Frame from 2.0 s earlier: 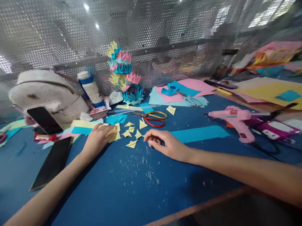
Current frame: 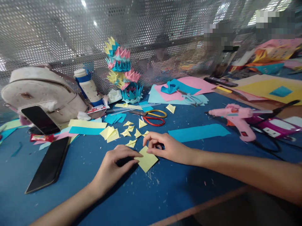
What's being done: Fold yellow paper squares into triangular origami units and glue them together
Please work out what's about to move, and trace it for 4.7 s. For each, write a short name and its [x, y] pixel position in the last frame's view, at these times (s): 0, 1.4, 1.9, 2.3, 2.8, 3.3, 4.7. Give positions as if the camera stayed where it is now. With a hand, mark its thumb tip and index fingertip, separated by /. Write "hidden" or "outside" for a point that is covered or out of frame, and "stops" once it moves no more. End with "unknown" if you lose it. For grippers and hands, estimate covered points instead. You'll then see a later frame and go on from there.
small yellow paper square: [147, 159] [143, 150] [142, 152] [141, 152] [143, 155] [143, 154] [145, 160]
left hand: [139, 159]/[143, 158] [143, 155]/[137, 146] [138, 149]/[138, 143] [137, 150]/[139, 151] [136, 153]/[138, 151] [135, 152]/[134, 144] [136, 169]/[143, 163]
right hand: [146, 150]/[144, 147] [143, 152]/[142, 143] [144, 154]/[138, 141] [145, 156]/[138, 141] [146, 147]/[143, 143] [147, 141]/[142, 140] [150, 165]/[144, 161]

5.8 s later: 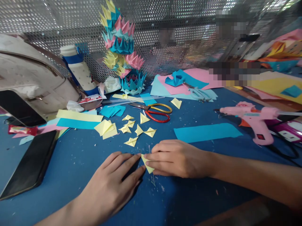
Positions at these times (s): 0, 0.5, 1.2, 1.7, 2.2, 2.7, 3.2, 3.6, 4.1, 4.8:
small yellow paper square: [148, 164] [149, 165] [148, 164] [149, 165] [150, 164] [150, 165] [151, 164] [148, 162] [150, 154] [149, 167]
left hand: [137, 176]/[146, 168] [137, 175]/[145, 155] [136, 170]/[140, 154] [139, 177]/[150, 160] [136, 179]/[151, 165] [136, 181]/[154, 168] [137, 180]/[154, 169] [136, 183]/[152, 172] [134, 174]/[153, 161] [137, 160]/[138, 163]
right hand: [153, 172]/[145, 164] [153, 173]/[145, 163] [153, 171]/[149, 166] [153, 170]/[148, 166] [154, 176]/[147, 166] [148, 168]/[142, 157] [163, 163]/[176, 165] [152, 163]/[156, 157] [153, 155]/[162, 157] [150, 161]/[165, 163]

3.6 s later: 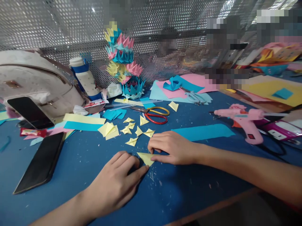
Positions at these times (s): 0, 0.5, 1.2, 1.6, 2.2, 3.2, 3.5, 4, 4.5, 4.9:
small yellow paper square: [147, 159] [149, 151] [148, 163] [145, 164] [143, 167] stops
left hand: [136, 177]/[150, 168] [134, 168]/[151, 157] [137, 157]/[138, 159] [137, 158]/[140, 160] [137, 171]/[149, 170] [135, 176]/[147, 173] [136, 176]/[148, 173] [136, 177]/[149, 173] [136, 178]/[149, 174] [138, 180]/[148, 176]
right hand: [150, 159]/[155, 155] [151, 152]/[159, 154] [149, 157]/[162, 159] [146, 157]/[152, 160] [154, 162]/[146, 166] [156, 157]/[150, 165] [156, 157]/[149, 165] [156, 157]/[149, 165] [159, 155]/[154, 161] [159, 157]/[151, 165]

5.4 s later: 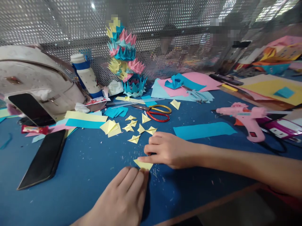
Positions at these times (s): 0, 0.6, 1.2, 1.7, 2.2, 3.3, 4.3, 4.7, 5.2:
small yellow paper square: [144, 165] [147, 164] [142, 159] [141, 159] [140, 159] [142, 159] [140, 159] [141, 160] [145, 159]
left hand: [143, 187]/[149, 172] [132, 170]/[143, 172] [138, 156]/[136, 157] [133, 152]/[133, 155] [133, 160]/[138, 159] [132, 166]/[139, 162] [138, 176]/[147, 164] [137, 176]/[146, 167] [134, 176]/[146, 165]
right hand: [153, 157]/[139, 160] [145, 169]/[141, 158] [143, 151]/[149, 154] [145, 152]/[146, 153] [148, 160]/[142, 160] [149, 159]/[144, 159] [145, 163]/[139, 156] [141, 166]/[135, 155] [151, 160]/[157, 159]

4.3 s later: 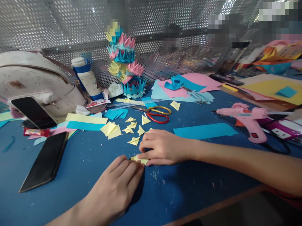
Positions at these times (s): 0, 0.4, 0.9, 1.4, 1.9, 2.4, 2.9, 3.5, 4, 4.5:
left hand: [137, 178]/[147, 166] [136, 178]/[146, 169] [133, 178]/[145, 167] [137, 166]/[138, 158] [137, 159]/[137, 154] [131, 151]/[129, 142] [132, 156]/[136, 151] [132, 176]/[143, 168] [132, 179]/[142, 172] [133, 180]/[142, 172]
right hand: [145, 165]/[139, 158] [140, 168]/[135, 157] [151, 162]/[157, 160] [142, 169]/[147, 155] [141, 156]/[144, 156] [145, 160]/[148, 160] [142, 156]/[147, 155] [149, 167]/[145, 163] [150, 168]/[146, 164] [150, 171]/[146, 165]

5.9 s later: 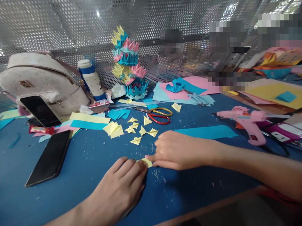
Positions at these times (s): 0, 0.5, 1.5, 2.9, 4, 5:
small yellow paper square: [146, 163] [146, 164] [139, 155] [147, 166] [147, 165] [150, 162]
left hand: [144, 182]/[149, 168] [144, 178]/[143, 164] [132, 151]/[132, 150] [135, 173]/[144, 165] [134, 169]/[146, 164] [135, 174]/[151, 164]
right hand: [153, 162]/[163, 161] [149, 164]/[158, 158] [144, 151]/[152, 155] [150, 161]/[147, 161] [154, 163]/[157, 162] [147, 153]/[148, 154]

